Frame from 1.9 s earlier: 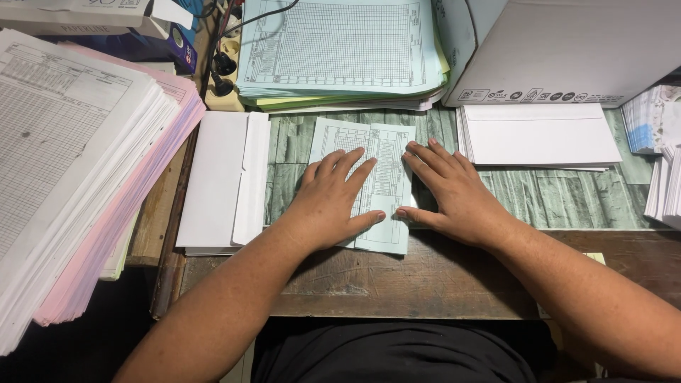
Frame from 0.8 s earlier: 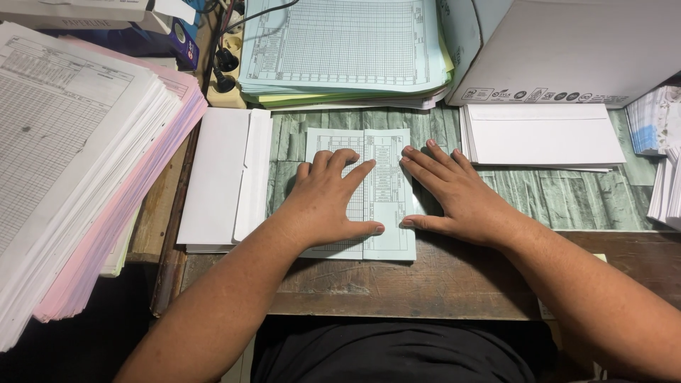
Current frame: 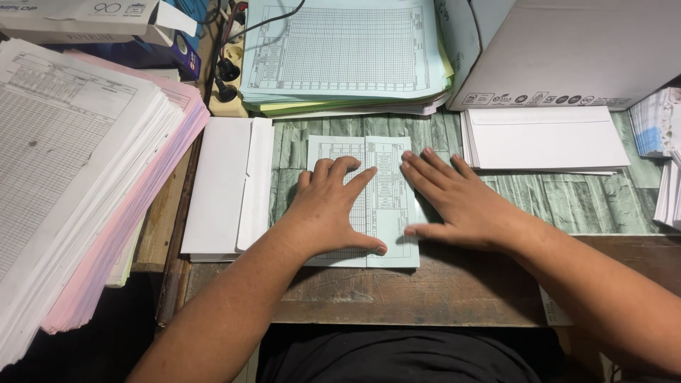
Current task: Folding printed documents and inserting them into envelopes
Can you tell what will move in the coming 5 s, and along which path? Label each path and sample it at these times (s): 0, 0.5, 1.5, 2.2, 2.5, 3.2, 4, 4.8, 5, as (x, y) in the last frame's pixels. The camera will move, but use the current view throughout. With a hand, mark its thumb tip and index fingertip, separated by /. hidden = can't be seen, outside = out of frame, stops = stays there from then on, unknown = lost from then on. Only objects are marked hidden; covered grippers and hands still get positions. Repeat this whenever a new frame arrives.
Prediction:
light green printed form: (363, 202) (363, 200) (427, 88) (376, 193) (396, 194) stops
left hand: (385, 251)/(371, 172) (384, 261)/(374, 168) (358, 151)/(348, 116) (350, 175)/(335, 152) (376, 177)/(382, 169) (381, 207)/(389, 171) (391, 213)/(398, 177) stops
right hand: (402, 237)/(402, 169) (459, 309)/(425, 280) (462, 162)/(469, 131) (419, 207)/(410, 197) (414, 212)/(404, 190) (422, 212)/(414, 163) (427, 228)/(418, 149) (417, 235)/(409, 158) (416, 235)/(411, 157)

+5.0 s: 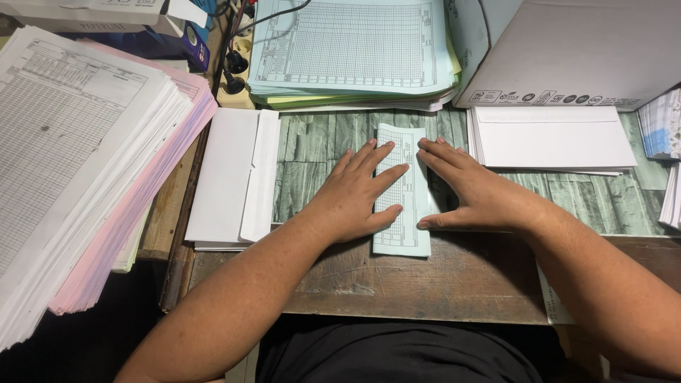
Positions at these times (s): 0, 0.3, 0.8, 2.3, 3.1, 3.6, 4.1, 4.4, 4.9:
light green printed form: (402, 191) (401, 192) (403, 190) (405, 191) (471, 243) stops
white envelope: (553, 136) (553, 136) (553, 136) (549, 138) (425, 182) (446, 207) (411, 179) (404, 189) (412, 190)
left hand: (399, 209)/(403, 169) (404, 203)/(380, 140) (393, 272)/(375, 212) (415, 219)/(400, 161) (422, 192)/(390, 205) (432, 218)/(403, 212) (387, 164)/(382, 151) (397, 180)/(362, 131) (411, 216)/(373, 118)
right hand: (419, 230)/(416, 153) (418, 232)/(417, 156) (417, 229)/(417, 154) (528, 179)/(522, 147) (441, 189)/(439, 135) (436, 215)/(432, 151) (451, 186)/(433, 178) (424, 196)/(414, 181) (416, 198)/(412, 191)

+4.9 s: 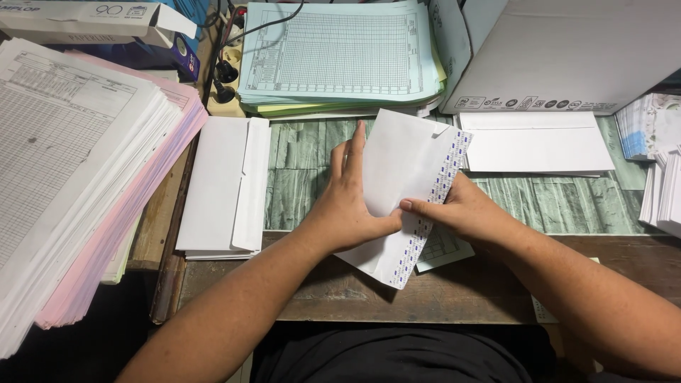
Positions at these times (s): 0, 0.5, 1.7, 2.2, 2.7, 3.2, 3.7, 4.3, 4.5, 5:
light green printed form: (443, 248) (429, 204) (438, 254) (503, 160) (454, 172) (438, 170) (424, 179) (422, 180) stops
white envelope: (399, 196) (361, 164) (357, 165) (360, 164) (364, 170) stops
left hand: (400, 221)/(360, 125) (360, 182)/(328, 112) (358, 179)/(330, 120) (370, 174)/(317, 111) (374, 177)/(322, 114) (383, 186)/(326, 116) (387, 185)/(322, 113) (389, 184)/(325, 115) (391, 187)/(327, 113) (388, 187)/(322, 115)
right hand: (403, 204)/(400, 197) (424, 186)/(409, 181) (425, 241)/(412, 221) (570, 137)/(446, 122) (459, 164)/(420, 134) (438, 169)/(446, 132) (422, 188)/(435, 132) (420, 196)/(423, 137) (422, 201)/(421, 148) (420, 199)/(416, 151)

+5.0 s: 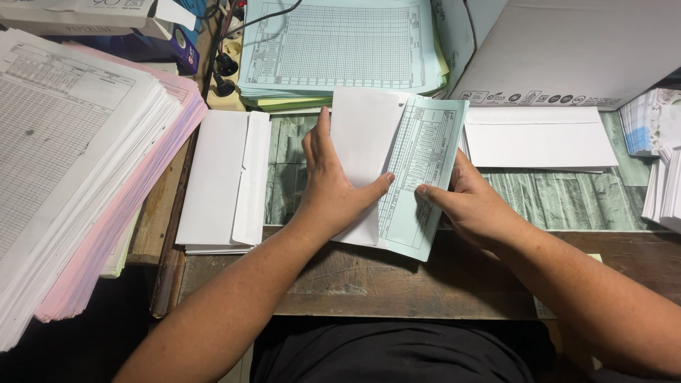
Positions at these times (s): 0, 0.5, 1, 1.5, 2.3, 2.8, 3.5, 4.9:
light green printed form: (420, 178) (420, 177) (428, 173) (430, 167) (434, 172) (425, 145) hidden hidden
white envelope: (365, 166) (365, 166) (376, 168) (375, 160) (385, 168) (385, 180) (394, 186) (389, 188)
left hand: (388, 182)/(322, 109) (389, 182)/(321, 111) (388, 167)/(330, 109) (343, 141)/(356, 138) (372, 155)/(378, 141) (388, 177)/(372, 149) (382, 153)/(383, 133) (391, 179)/(364, 157)
right hand: (421, 194)/(418, 145) (422, 195)/(417, 148) (421, 188)/(420, 141) (432, 168)/(427, 145) (417, 177)/(409, 151) (412, 180)/(400, 181) (418, 174)/(409, 194) (420, 171)/(427, 175)

